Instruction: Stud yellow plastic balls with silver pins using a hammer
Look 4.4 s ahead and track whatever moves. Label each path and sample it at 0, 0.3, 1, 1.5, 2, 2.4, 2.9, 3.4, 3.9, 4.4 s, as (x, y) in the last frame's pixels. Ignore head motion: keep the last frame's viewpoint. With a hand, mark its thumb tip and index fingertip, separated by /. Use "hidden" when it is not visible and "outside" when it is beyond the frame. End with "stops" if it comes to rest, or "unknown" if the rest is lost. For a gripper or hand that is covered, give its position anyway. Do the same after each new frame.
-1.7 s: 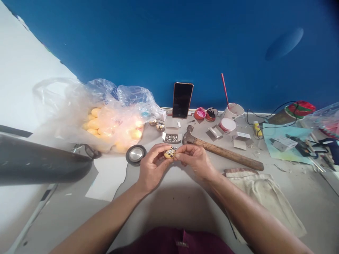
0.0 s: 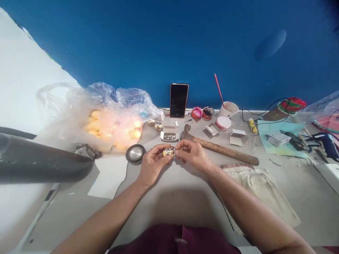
yellow ball studded with silver pins: (168, 152) (161, 148) (165, 149) (166, 151) (165, 149) (165, 148) (165, 149) (167, 150) stops
claw hammer with wooden handle: (217, 148) (217, 148) (217, 148) (217, 148) (217, 148) (217, 148) (218, 149) (213, 156) (210, 154) (212, 153)
left hand: (172, 155)/(169, 147) (162, 146)/(163, 142) (171, 153)/(167, 143) (172, 152)/(171, 147) (171, 152)/(169, 144) (170, 153)/(167, 143) (172, 153)/(168, 141) (174, 155)/(173, 147) (174, 157)/(171, 148) (173, 157)/(168, 147)
right hand: (175, 151)/(177, 152) (184, 143)/(182, 146) (176, 145)/(178, 149) (183, 144)/(180, 146) (177, 145)/(176, 147) (180, 143)/(179, 144) (191, 139)/(195, 138) (182, 148)/(186, 146) (183, 147)/(185, 143) (183, 145)/(186, 141)

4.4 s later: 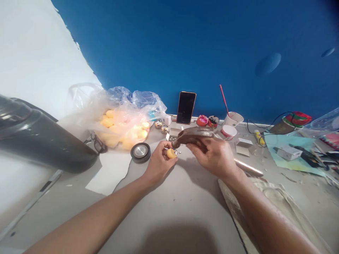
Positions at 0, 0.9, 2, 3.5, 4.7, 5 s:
claw hammer with wooden handle: (218, 154) (219, 155) (221, 153) (223, 153) (238, 153) (231, 160)
left hand: (177, 158)/(173, 148) (177, 153)/(172, 145) (178, 155)/(172, 146) (182, 159)/(175, 150) (177, 154)/(176, 145) (174, 150)/(174, 144)
right hand: (190, 143)/(192, 142) (190, 143)/(194, 142) (191, 142)/(195, 144) (192, 143)/(195, 142) (202, 141)/(204, 139) (199, 144)/(201, 141)

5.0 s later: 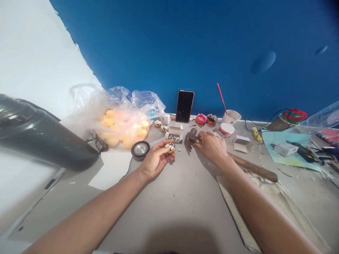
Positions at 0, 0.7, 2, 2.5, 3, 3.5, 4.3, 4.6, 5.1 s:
left hand: (173, 147)/(173, 142) (165, 139)/(172, 142) (174, 148)/(177, 142) (177, 152)/(175, 142) stops
right hand: (197, 142)/(200, 139) (182, 151)/(182, 154) (180, 146)/(184, 147) (184, 145)/(184, 145) (180, 148)/(180, 148) (178, 148)/(180, 148) (177, 150)/(179, 151) stops

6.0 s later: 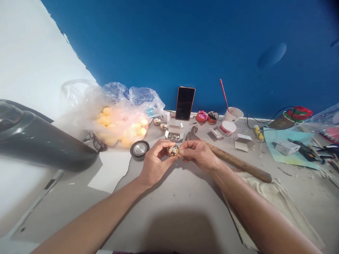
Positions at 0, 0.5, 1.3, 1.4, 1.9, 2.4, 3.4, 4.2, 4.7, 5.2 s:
left hand: (179, 156)/(175, 146) (179, 157)/(177, 148) (174, 154)/(176, 150) (175, 154)/(176, 150) (179, 156)/(174, 148) (181, 158)/(177, 145) (178, 153)/(175, 142) (172, 153)/(174, 144) (173, 152)/(174, 144) (178, 151)/(175, 144)
right hand: (178, 154)/(180, 154) (179, 153)/(180, 153) (176, 153)/(180, 155) (177, 153)/(179, 155) (177, 153)/(179, 153) (176, 152)/(183, 155) (177, 153)/(170, 151) (172, 154)/(169, 147) (172, 155)/(169, 145) (177, 152)/(176, 146)

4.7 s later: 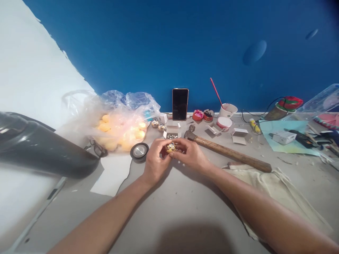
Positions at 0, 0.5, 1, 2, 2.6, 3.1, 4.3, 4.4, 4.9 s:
left hand: (171, 150)/(172, 142) (176, 149)/(173, 142) (176, 151)/(176, 142) (176, 153)/(177, 142) (179, 153)/(178, 142) (177, 155)/(178, 145) (182, 156)/(177, 147) (183, 156)/(177, 146) (178, 150)/(175, 142)
right hand: (171, 154)/(168, 144) (176, 150)/(174, 145) (176, 151)/(174, 147) (176, 148)/(174, 144) (177, 148)/(175, 145) (176, 151)/(176, 147) (177, 145)/(174, 155) (177, 145)/(174, 154) (192, 135)/(188, 135)

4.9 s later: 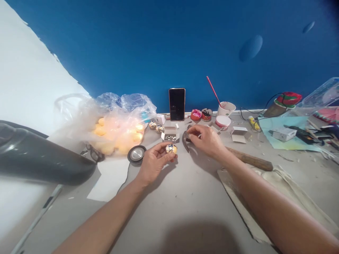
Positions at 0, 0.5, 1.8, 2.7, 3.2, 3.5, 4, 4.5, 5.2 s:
claw hammer with wooden handle: (224, 150) (225, 147) (210, 147) (212, 148) (215, 148) (215, 149) (216, 151) (213, 148) (217, 142)
left hand: (176, 152)/(173, 144) (173, 153)/(169, 143) (175, 156)/(173, 149) (177, 158)/(174, 151) (178, 156)/(177, 151) (178, 160)/(174, 148) (176, 159)/(174, 146) (177, 159)/(174, 150) (173, 158)/(173, 145)
right hand: (190, 136)/(187, 136) (195, 134)/(195, 134) (181, 144)/(182, 138) (182, 145)/(184, 142) (181, 145)/(184, 142) (181, 147)/(183, 143) (182, 145)/(185, 142) (182, 145)/(181, 141) (188, 135)/(188, 133)

